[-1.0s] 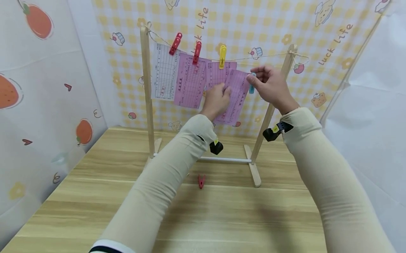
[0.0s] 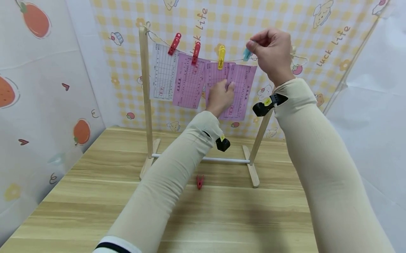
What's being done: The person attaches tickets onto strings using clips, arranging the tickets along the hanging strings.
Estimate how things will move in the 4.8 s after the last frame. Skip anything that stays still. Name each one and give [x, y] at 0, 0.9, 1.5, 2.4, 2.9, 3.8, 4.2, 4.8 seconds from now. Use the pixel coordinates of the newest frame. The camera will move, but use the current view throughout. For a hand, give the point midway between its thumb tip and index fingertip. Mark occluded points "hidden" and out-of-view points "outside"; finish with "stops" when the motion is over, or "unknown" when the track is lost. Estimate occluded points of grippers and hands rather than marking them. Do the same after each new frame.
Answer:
light blue clip: [247, 53] [242, 58] stops
left hand: [231, 82] [231, 82] [231, 82] [230, 79] [229, 83] [217, 79] [208, 86] [190, 112]
right hand: [247, 40] [240, 43] [241, 44] [239, 48] [240, 46] [253, 51] [251, 68] [235, 103]

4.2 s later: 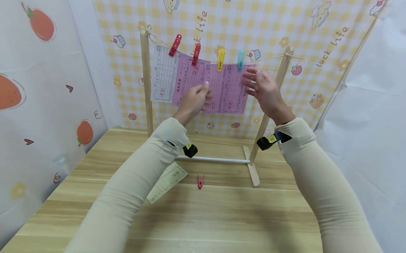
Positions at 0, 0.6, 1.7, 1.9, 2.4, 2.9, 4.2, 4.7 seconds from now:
pale yellow paper ticket: [167, 182] [167, 182] [167, 182] [167, 182] [171, 180] [172, 178] stops
left hand: [208, 86] [191, 112] [169, 164] [169, 169] [165, 178] [165, 182] [165, 181] [166, 175]
right hand: [250, 68] [235, 102] [205, 167] [202, 172] [196, 181] [196, 185] [204, 189] [204, 188]

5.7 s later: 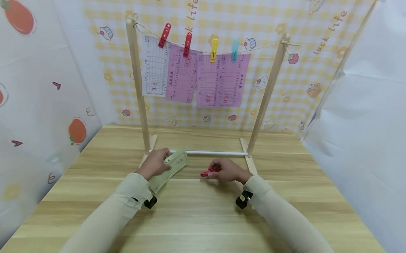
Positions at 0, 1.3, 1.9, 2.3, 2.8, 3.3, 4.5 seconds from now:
pale yellow paper ticket: [168, 171] [198, 139] [209, 129] [215, 123] [223, 116] [229, 109] [246, 96]
red clip: [207, 173] [226, 158] [231, 152] [236, 146] [242, 135] [246, 127] [256, 78]
left hand: [168, 165] [196, 134] [207, 125] [211, 120] [219, 111] [226, 104] [236, 95]
right hand: [207, 175] [221, 155] [228, 149] [232, 143] [237, 132] [242, 122] [257, 70]

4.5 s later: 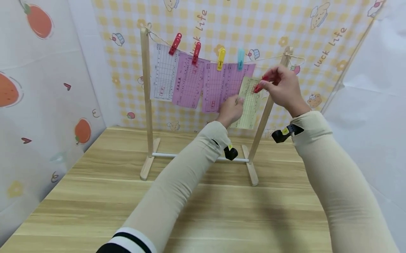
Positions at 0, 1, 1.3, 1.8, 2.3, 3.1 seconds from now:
pale yellow paper ticket: [250, 103] [254, 94] [257, 91] stops
red clip: [260, 86] [270, 51] [270, 51] [267, 57] [267, 59] [266, 62]
left hand: [241, 102] [246, 93] [248, 90] [251, 88] stops
right hand: [261, 78] [279, 41] [279, 40] [275, 46] [272, 49] [268, 51]

